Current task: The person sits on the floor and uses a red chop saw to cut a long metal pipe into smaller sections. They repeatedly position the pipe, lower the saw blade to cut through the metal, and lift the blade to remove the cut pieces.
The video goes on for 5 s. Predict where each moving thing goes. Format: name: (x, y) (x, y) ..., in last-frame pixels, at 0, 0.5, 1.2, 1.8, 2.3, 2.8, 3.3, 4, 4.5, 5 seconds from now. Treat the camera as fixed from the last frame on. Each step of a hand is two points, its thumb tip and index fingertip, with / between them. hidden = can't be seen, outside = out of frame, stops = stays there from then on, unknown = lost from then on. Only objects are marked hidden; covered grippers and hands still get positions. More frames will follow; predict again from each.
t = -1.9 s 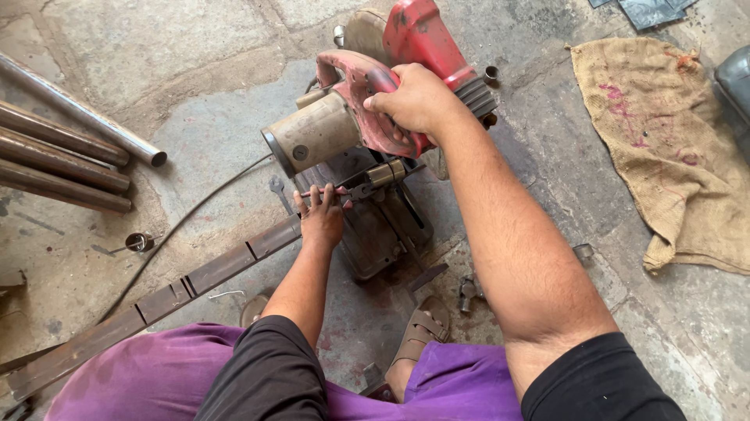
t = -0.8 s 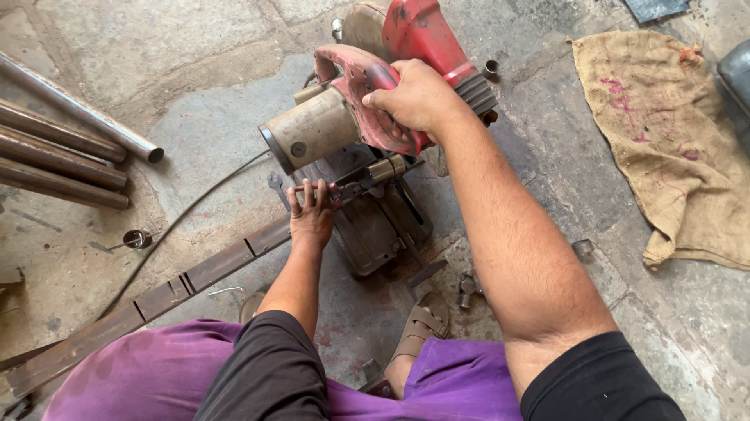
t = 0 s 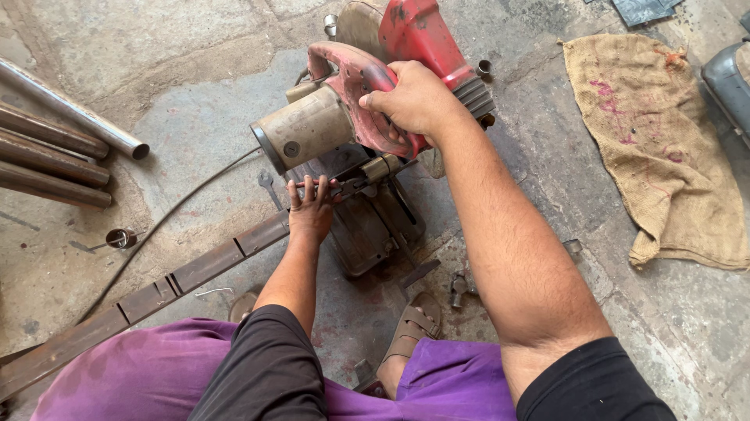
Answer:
red chop saw: (369, 97) (371, 97) (374, 97) (368, 98) (368, 114) (372, 125) (371, 128) stops
left hand: (327, 202)/(332, 180) (343, 207)/(344, 202) (334, 211)/(336, 197) (342, 195)/(330, 195) (348, 189)/(329, 190) (339, 192)/(334, 190) (346, 189)/(335, 183) (349, 187)/(331, 171) (345, 189)/(333, 174) (346, 193)/(332, 182)
right hand: (364, 103)/(371, 93) (366, 103)/(373, 94) (367, 105)/(372, 95) (364, 106)/(373, 98) (382, 134)/(392, 119) (392, 164)/(402, 144) (393, 171)/(403, 150) stops

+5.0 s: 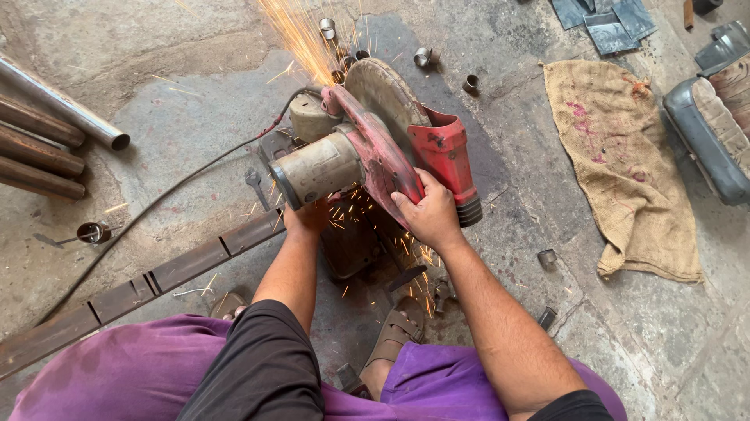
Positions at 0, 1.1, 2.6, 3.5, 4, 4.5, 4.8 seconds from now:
left hand: (335, 199)/(320, 186) (339, 191)/(322, 176) (290, 184)/(307, 170) (326, 193)/(315, 174) stops
right hand: (393, 194)/(405, 172) (394, 200)/(406, 177) (392, 209)/(405, 184) (389, 214)/(402, 190) stops

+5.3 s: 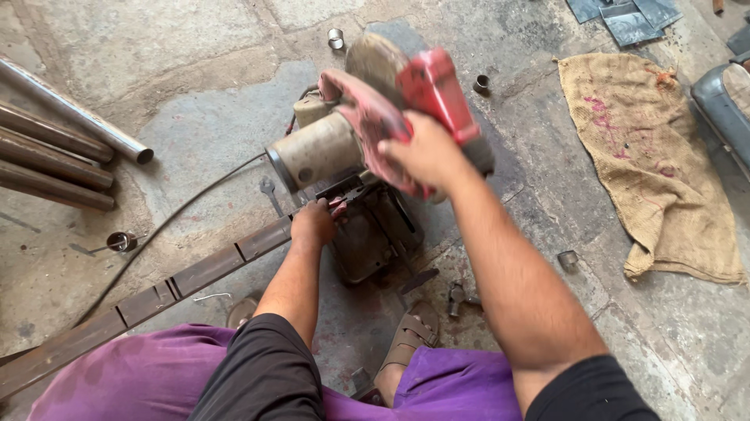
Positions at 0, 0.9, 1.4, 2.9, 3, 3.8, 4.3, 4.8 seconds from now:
red chop saw: (373, 122) (366, 106) (362, 106) (371, 128) (372, 133) (379, 143) (379, 145) (366, 107)
red-handled pliers: (341, 202) (355, 193) (354, 190) stops
short steel pipe piece: (369, 177) (385, 168) (383, 165) hidden hidden hidden hidden (384, 168)
left hand: (343, 221)/(324, 209) (357, 210)/(346, 195) (358, 208)/(341, 190) (360, 192)/(340, 190) (360, 190)/(342, 194) (357, 190)/(346, 183) (357, 188)/(344, 178) (362, 192)/(340, 187)
right hand: (382, 148)/(394, 125) (371, 112)/(376, 108) (367, 116)/(374, 109) (387, 152)/(396, 135) (389, 161)/(400, 141) (395, 187)/(404, 163) (396, 188)/(406, 163) (374, 118)/(382, 106)

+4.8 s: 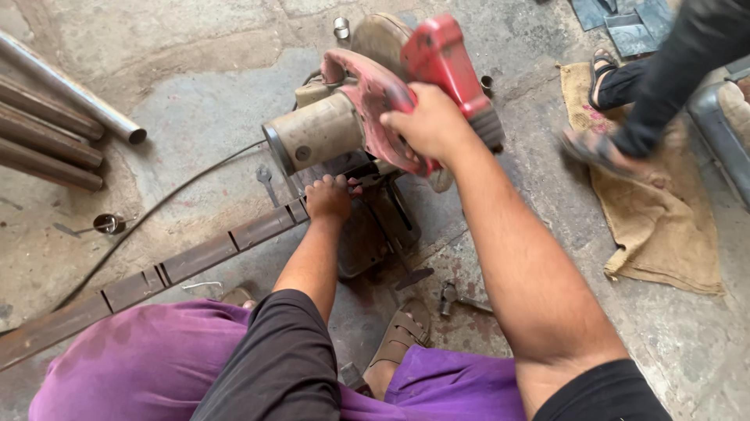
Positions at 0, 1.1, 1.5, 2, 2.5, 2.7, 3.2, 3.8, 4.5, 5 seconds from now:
red chop saw: (376, 106) (384, 143) (386, 145) (385, 146) (387, 147) (386, 147) (386, 149) (385, 149) (385, 153) (384, 156)
left hand: (361, 190)/(339, 184) (354, 187)/(347, 182) (345, 181)/(338, 178) (342, 178)/(335, 176) (343, 186)/(335, 181) (341, 185)/(334, 180) (345, 189)/(339, 183) unknown
right hand: (384, 119)/(392, 107) (399, 188)/(411, 165) (400, 189)/(411, 166) (400, 191)/(412, 168) (400, 192)/(412, 169) (401, 193)/(412, 170) (400, 195)/(413, 170) (402, 197)/(414, 172) (401, 201)/(413, 177) (402, 205)/(413, 181)

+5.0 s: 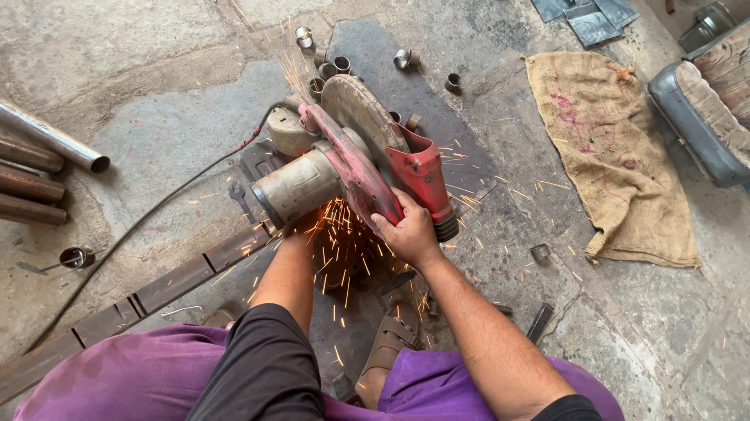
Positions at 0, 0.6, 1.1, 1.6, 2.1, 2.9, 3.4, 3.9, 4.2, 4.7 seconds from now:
red chop saw: (353, 167) (352, 168) (352, 168) (352, 170) (352, 170) (350, 170) (351, 173) (349, 172) (346, 166) (334, 147)
right hand: (375, 216)/(385, 190) (375, 219)/(387, 192) (374, 220)/(387, 194) (374, 222)/(386, 195) (374, 224)/(386, 197) (373, 225)/(385, 198) (374, 226)/(385, 200) (373, 227)/(386, 200) (370, 215)/(384, 182) (340, 155)/(347, 144)

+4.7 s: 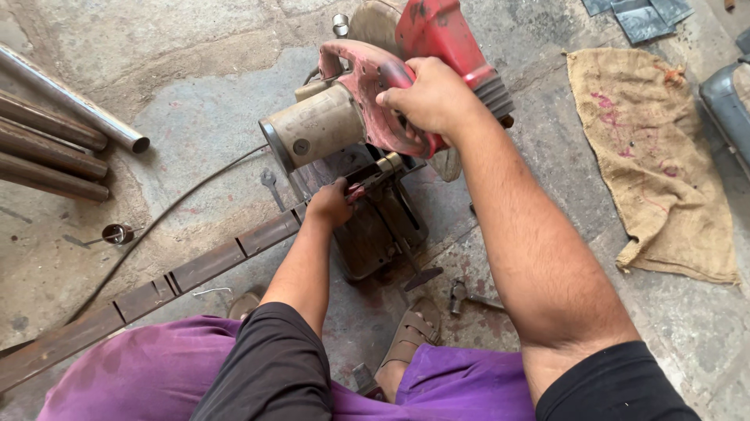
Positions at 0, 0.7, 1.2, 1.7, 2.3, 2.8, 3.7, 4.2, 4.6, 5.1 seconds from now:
red chop saw: (375, 94) (384, 101) (389, 103) (386, 103) (379, 101) (373, 99) (379, 135) stops
left hand: (356, 205)/(345, 191) (351, 212)/(348, 212) (352, 207)/(345, 190) (344, 212)/(346, 199) (353, 204)/(348, 196) (350, 195)/(340, 191) (359, 190)/(348, 185) (353, 190)/(346, 186) (362, 188)/(346, 183) (353, 190)/(345, 186)
right hand: (381, 100)/(388, 93) (381, 105)/(387, 94) (383, 107)/(391, 97) (382, 109)/(388, 99) (379, 109)/(387, 100) (378, 111)/(386, 103) (401, 171)/(410, 148) (404, 184)/(413, 162) stops

